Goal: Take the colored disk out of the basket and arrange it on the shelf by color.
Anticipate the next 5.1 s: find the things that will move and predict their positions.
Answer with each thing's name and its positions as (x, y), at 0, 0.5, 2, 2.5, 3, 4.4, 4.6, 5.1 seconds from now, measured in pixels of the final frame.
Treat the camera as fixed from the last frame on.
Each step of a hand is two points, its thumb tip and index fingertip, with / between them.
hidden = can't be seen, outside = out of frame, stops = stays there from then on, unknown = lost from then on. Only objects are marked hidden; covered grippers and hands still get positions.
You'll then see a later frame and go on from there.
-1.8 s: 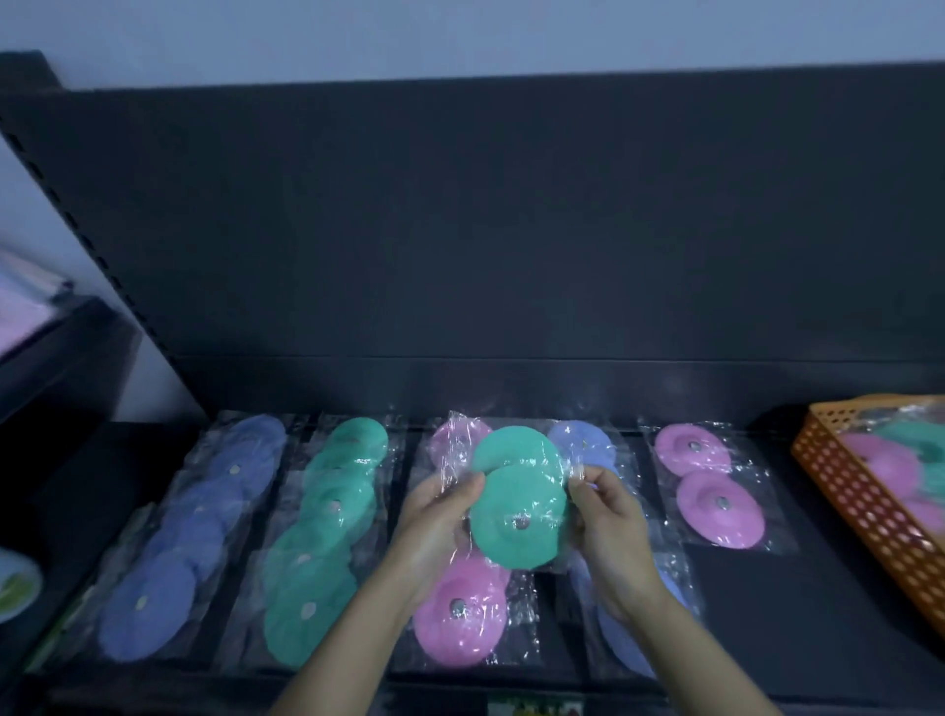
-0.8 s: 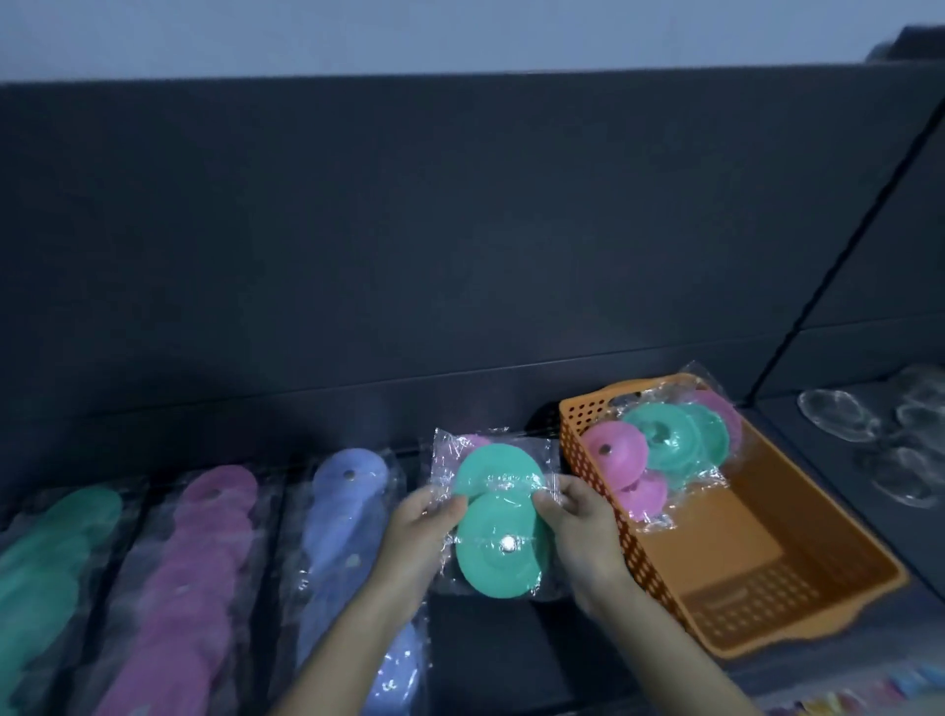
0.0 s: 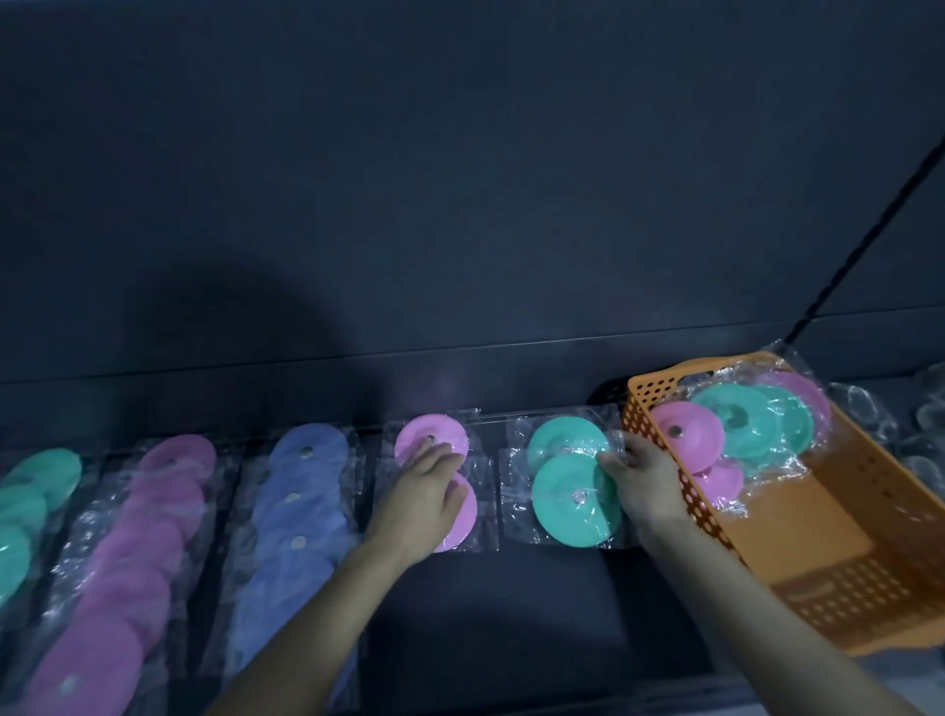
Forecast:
pair of wrapped green disks: (571, 481) (561, 457) (551, 453) (599, 450) stops
wrapped pink disk: (719, 481) (719, 481) (719, 481) (719, 481) (719, 481) (866, 493) (830, 442) (724, 389)
wrapped pink disk: (687, 435) (687, 435) (687, 435) (687, 435) (699, 445) (757, 395) (791, 404) (753, 406)
left hand: (460, 474)/(463, 445) (466, 488)/(458, 434) (470, 504)/(449, 426) (649, 445)/(632, 429) (703, 460)/(722, 397) (781, 408)/(736, 392) (800, 426)/(762, 404) (744, 418)/(741, 403)
right hand: (605, 452)/(608, 438) (604, 429)/(602, 408) (543, 489)/(547, 434) (743, 466)/(737, 440) (769, 497)/(770, 508) (891, 434)/(916, 444) (858, 410)/(891, 424) (847, 361)/(825, 372)

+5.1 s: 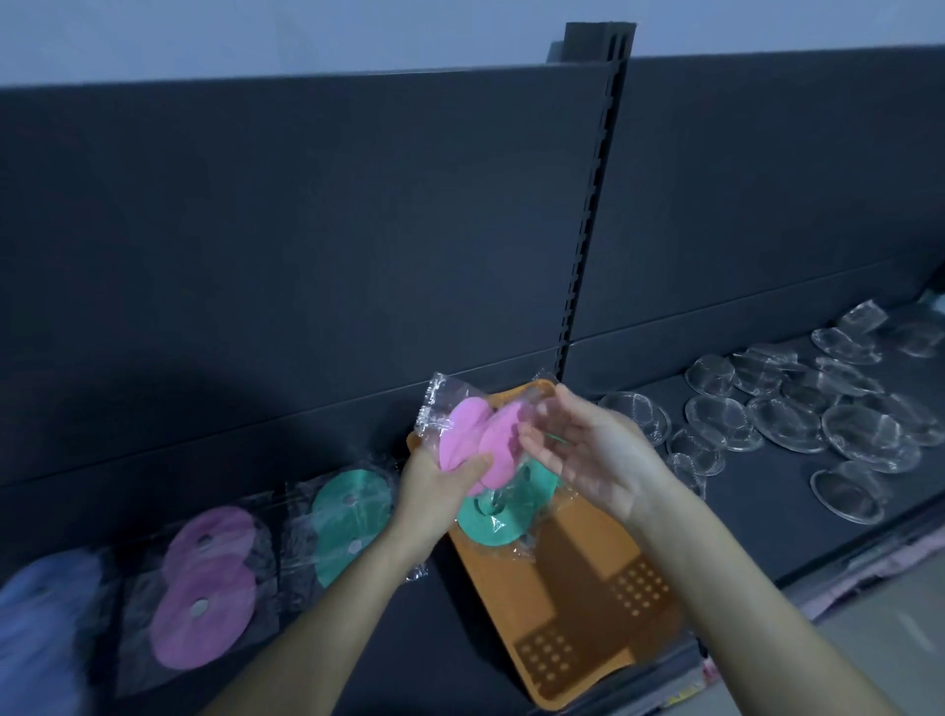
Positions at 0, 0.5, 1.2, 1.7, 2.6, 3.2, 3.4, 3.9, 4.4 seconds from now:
wrapped pink disk: (465, 434) (415, 443) (392, 447) (267, 528) (228, 673) (220, 659) (233, 654) (203, 650) (203, 650)
wrapped pink disk: (502, 443) (462, 445) (448, 439) (318, 509) (284, 661) (293, 669) (289, 678) (278, 684) outside
wrapped pink disk: hidden hidden (545, 407) (346, 510) (337, 643) (355, 649) (356, 655) (355, 659) outside
left hand: (489, 458)/(488, 443) (455, 457)/(452, 437) (435, 453)/(419, 428) (305, 533)/(317, 502) (197, 675)/(195, 687) (126, 699)/(123, 636) (208, 661)/(199, 632) (214, 671)/(222, 660) outside
right hand: (549, 392)/(537, 405) (557, 434)/(558, 428) (572, 383)/(576, 391) (365, 514)/(362, 532) (324, 650)/(336, 660) (345, 666)/(343, 626) (339, 679)/(345, 616) (368, 654)/(370, 606) (318, 660)/(297, 655)

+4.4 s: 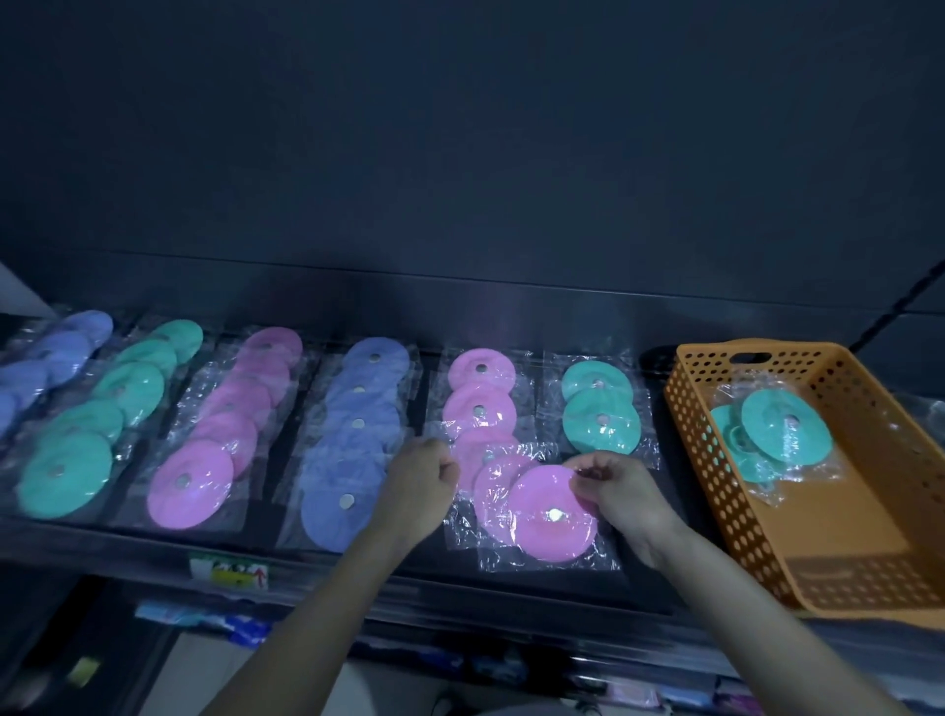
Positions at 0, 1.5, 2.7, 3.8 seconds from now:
wrapped pink disk: (501, 495) (465, 481) (468, 463) (468, 463)
wrapped pink disk: (554, 514) (494, 516) (480, 511) (458, 515)
left hand: (445, 463)/(441, 479) (438, 441)/(446, 424) (389, 476)/(394, 411) (462, 512)/(474, 435)
right hand: (574, 485)/(562, 473) (520, 477)/(511, 481) (460, 533)/(473, 463) (490, 462)/(497, 466)

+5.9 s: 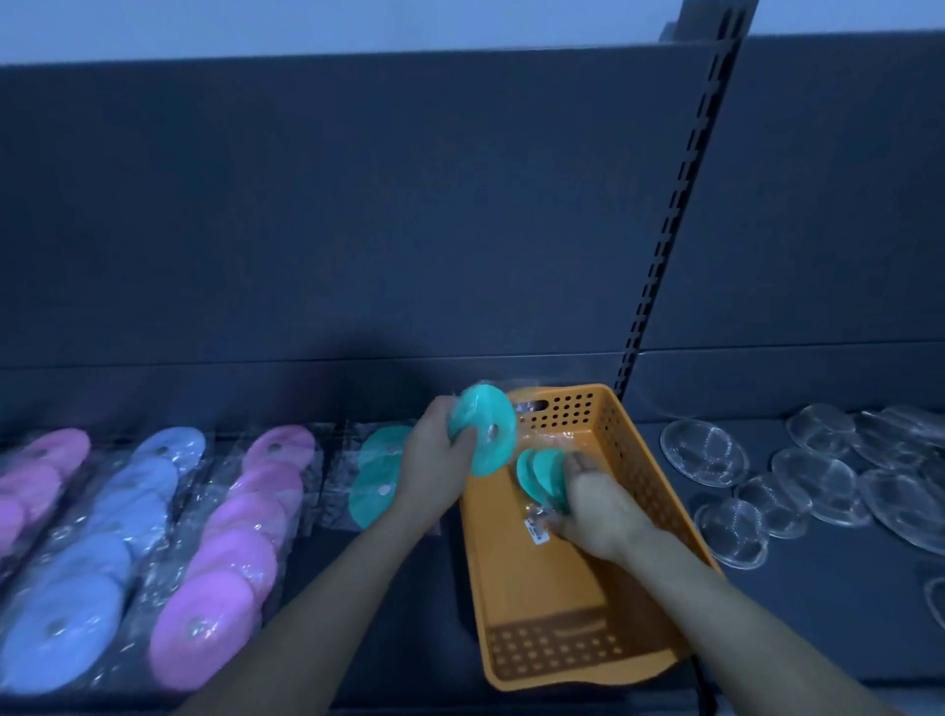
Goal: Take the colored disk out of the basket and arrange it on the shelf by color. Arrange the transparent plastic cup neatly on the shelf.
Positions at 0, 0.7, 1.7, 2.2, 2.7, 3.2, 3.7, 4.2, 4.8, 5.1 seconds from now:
wrapped green disk: (483, 428) (366, 507) (372, 515) stops
wrapped green disk: hidden (516, 416) (411, 546) (363, 588) (366, 555) (366, 558) (358, 555) stops
wrapped green disk: hidden (532, 464) (464, 544) (441, 521) (388, 607) (375, 632) (349, 635) stops
orange plastic basket: (576, 539) (576, 539) (576, 539) (576, 539) (576, 539) (576, 539) (576, 539) (576, 539) (576, 539) (612, 536)
left hand: (468, 422)/(471, 412) (349, 513)/(347, 475) (332, 492)/(351, 509) (310, 564)/(310, 565) (314, 544)/(307, 550) (316, 530)/(302, 556) (289, 542)/(281, 512) (279, 552)/(270, 536) (455, 526)/(461, 501) (540, 508)/(533, 469)

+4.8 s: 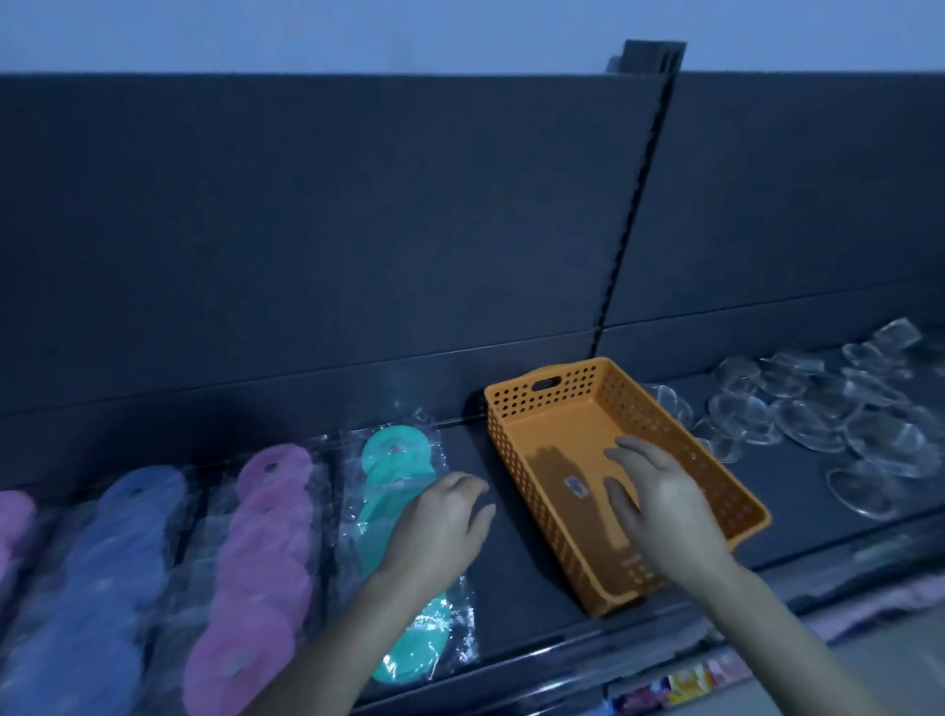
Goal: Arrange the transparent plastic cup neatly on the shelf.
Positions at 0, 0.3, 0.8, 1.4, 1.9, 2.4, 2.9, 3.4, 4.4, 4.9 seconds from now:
orange plastic basket: (617, 484) (618, 481) (561, 487) (544, 482) stops
clear plastic cup: (744, 416) (744, 416) (744, 416) (744, 416) (753, 413) (772, 418) (814, 407) (802, 413) (685, 403) (703, 388)
clear plastic cup: (808, 424) (808, 424) (808, 424) (808, 424) (808, 424) (808, 424) (820, 427) (828, 427) (731, 391) (768, 393)
small clear plastic cup: hidden hidden (709, 462) (709, 462) (717, 463) (741, 467) (764, 471) (786, 475) stops
small clear plastic cup: (718, 438) (718, 438) (718, 438) (718, 438) (718, 438) (742, 450) (814, 468) (831, 466) stops
left hand: (492, 496)/(489, 476) (562, 466)/(546, 436) unknown

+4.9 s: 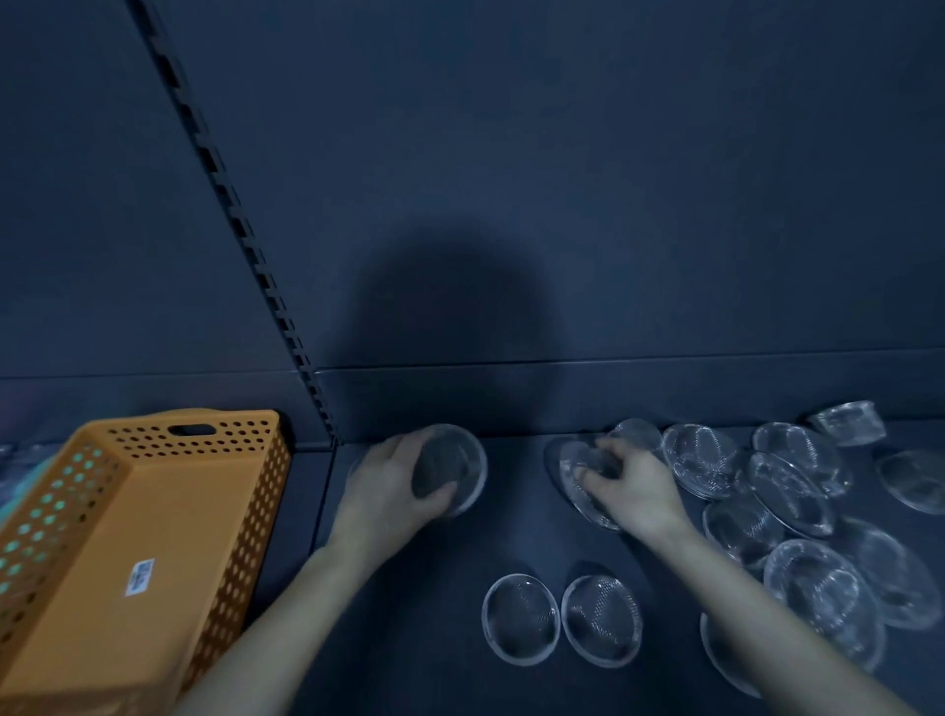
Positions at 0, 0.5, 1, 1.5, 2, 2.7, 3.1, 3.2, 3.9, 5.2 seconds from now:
clear plastic cup: (446, 469) (479, 475) (475, 472) stops
clear plastic cup: (589, 481) (566, 484) (562, 468) (570, 469) (570, 469) (560, 473) (542, 477) (540, 476) (549, 475) (549, 475)
small clear plastic cup: (521, 619) (521, 619) (521, 619) (521, 619) (521, 619) (521, 619) (521, 619) (521, 619) (522, 619) (805, 495)
small clear plastic cup: (601, 620) (601, 620) (601, 620) (601, 620) (601, 620) (601, 620) (601, 620) (601, 620) (596, 618) (943, 519)
left hand: (450, 483)/(435, 427) (486, 484)/(485, 436) (488, 508)/(493, 482) (395, 493)/(386, 438) (388, 495)/(380, 438) (391, 497)/(375, 442) (389, 495)/(382, 442) (390, 495)/(382, 442) (530, 660)/(546, 565) (851, 524)/(829, 450)
right hand: (576, 468)/(595, 439) (551, 491)/(559, 442) (563, 489)/(571, 440) (493, 494)/(492, 454) (457, 490)/(466, 435) (552, 488)/(565, 444) (533, 489)/(547, 444) (532, 486)/(548, 441) (579, 619)/(592, 549) outside

